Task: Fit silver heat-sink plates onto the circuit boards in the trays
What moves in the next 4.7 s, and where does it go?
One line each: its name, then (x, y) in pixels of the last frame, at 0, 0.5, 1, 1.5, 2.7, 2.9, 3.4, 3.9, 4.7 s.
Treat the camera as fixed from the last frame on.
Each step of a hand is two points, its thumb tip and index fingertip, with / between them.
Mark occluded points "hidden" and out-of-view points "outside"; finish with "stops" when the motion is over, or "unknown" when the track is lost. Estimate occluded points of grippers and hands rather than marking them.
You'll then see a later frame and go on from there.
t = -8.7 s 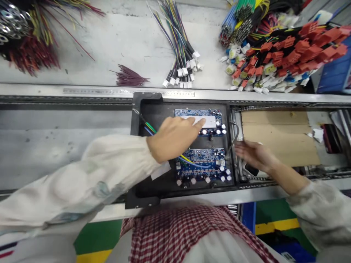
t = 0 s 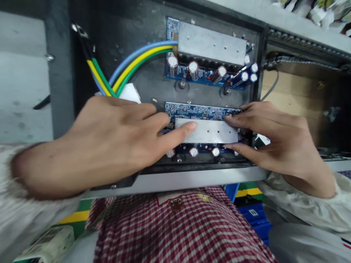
left hand: (150, 131)/(191, 122) (160, 130)/(192, 125) (159, 133)/(190, 127) (161, 131)/(190, 127) (156, 132)/(190, 128) (155, 132)/(188, 129) (157, 133)/(189, 129) (155, 134)/(193, 131) (158, 132)/(192, 133)
right hand: (230, 146)/(227, 125) (222, 145)/(216, 124) (227, 146)/(216, 129) (224, 144)/(216, 123) (224, 144)/(219, 124) (220, 147)/(214, 125) (222, 148)/(211, 128) (238, 152)/(227, 125) (227, 146)/(215, 125)

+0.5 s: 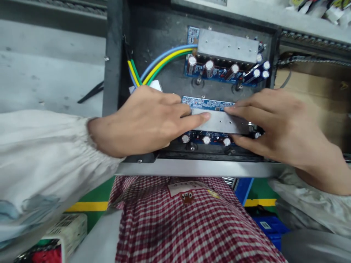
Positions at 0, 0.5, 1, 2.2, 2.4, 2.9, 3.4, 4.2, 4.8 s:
right hand: (232, 134)/(227, 115) (238, 134)/(227, 119) (234, 132)/(227, 115) (234, 133)/(229, 116) (230, 136)/(225, 117) (233, 137)/(222, 119) (248, 141)/(238, 115) (237, 135)/(226, 117) (249, 130)/(234, 113)

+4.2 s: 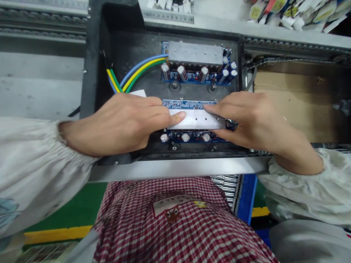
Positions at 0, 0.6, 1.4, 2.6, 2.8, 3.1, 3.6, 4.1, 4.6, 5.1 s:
black tray with circuit boards: (163, 89) (163, 89) (163, 89) (163, 89) (163, 89) (163, 89) (167, 99) (165, 92) stops
left hand: (151, 118)/(180, 120) (158, 120)/(183, 114) (153, 119)/(182, 116) (159, 127)/(184, 122) (159, 124)/(183, 123) (153, 122)/(183, 121) (146, 118)/(181, 117) (147, 116)/(184, 117) (149, 115)/(184, 116) (158, 120)/(184, 115)
right hand: (212, 129)/(202, 115) (223, 123)/(207, 109) (212, 124)/(199, 116) (211, 124)/(194, 114) (210, 125)/(194, 114) (214, 129)/(199, 105) (262, 118)/(254, 142) (225, 130)/(212, 113) (218, 125)/(202, 115) (212, 127)/(203, 116)

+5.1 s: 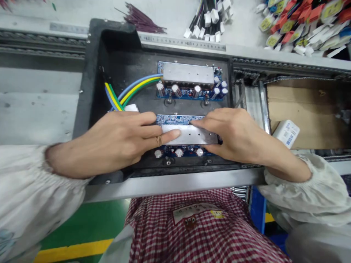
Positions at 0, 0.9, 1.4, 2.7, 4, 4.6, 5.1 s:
left hand: (152, 137)/(178, 131) (149, 139)/(176, 136) (147, 139)/(175, 135) (143, 134)/(178, 131) (151, 140)/(178, 131) (152, 144)/(177, 130) (150, 139)/(172, 131)
right hand: (206, 142)/(197, 130) (206, 141)/(196, 128) (206, 141)/(197, 131) (214, 137)/(207, 132) (209, 143)/(199, 133) (203, 143)/(188, 131) (204, 142)/(193, 133)

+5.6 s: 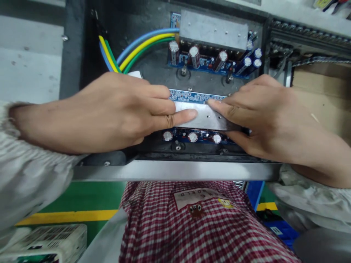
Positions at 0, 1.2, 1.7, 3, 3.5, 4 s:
silver heat-sink plate: (207, 117) (206, 116) (128, 114) outside outside outside
black tray with circuit boards: (167, 77) (167, 77) (121, 88) outside outside outside
left hand: (162, 116)/(177, 109) (178, 132)/(189, 113) (119, 137)/(119, 106) outside outside outside
right hand: (224, 127)/(211, 114) (228, 127)/(211, 107) (150, 127)/(140, 104) (171, 89)/(168, 89) (93, 100)/(92, 105) unknown

